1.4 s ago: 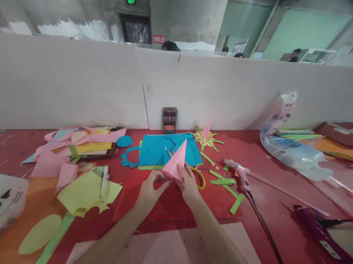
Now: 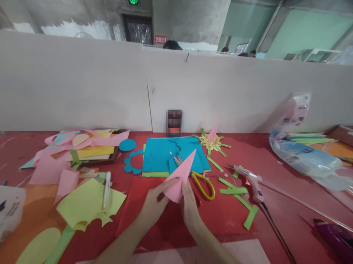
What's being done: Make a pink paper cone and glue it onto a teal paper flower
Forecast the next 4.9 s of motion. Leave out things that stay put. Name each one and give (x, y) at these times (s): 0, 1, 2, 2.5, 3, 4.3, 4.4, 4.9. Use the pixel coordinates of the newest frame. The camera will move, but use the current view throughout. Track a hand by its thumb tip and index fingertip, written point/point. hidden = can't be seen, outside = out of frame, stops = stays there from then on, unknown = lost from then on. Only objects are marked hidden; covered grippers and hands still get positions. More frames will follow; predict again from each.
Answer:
large pink paper cone: (180, 178) (176, 187) (189, 211) (185, 214) (183, 215) (181, 215) (182, 216) (180, 222)
left hand: (169, 194)/(177, 179) (171, 213)/(176, 190) (188, 262)/(192, 250) (188, 259)/(189, 244) (182, 251)/(180, 241) (181, 251)/(173, 217) (181, 252)/(175, 218) (181, 254)/(181, 235)

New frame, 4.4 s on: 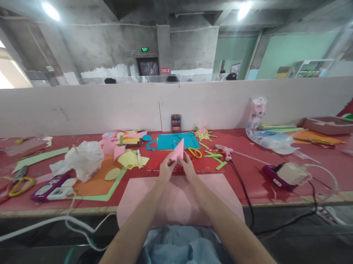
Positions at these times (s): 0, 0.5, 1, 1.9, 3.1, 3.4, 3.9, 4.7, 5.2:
left hand: (177, 161)/(174, 152) (176, 160)/(177, 157) (176, 160)/(176, 156) (175, 160)/(177, 156) (174, 160)/(175, 155) (174, 161)/(176, 156) (173, 159)/(170, 156) (176, 160)/(176, 166) (178, 161)/(177, 163)
right hand: (180, 157)/(183, 150) (177, 159)/(177, 153) stops

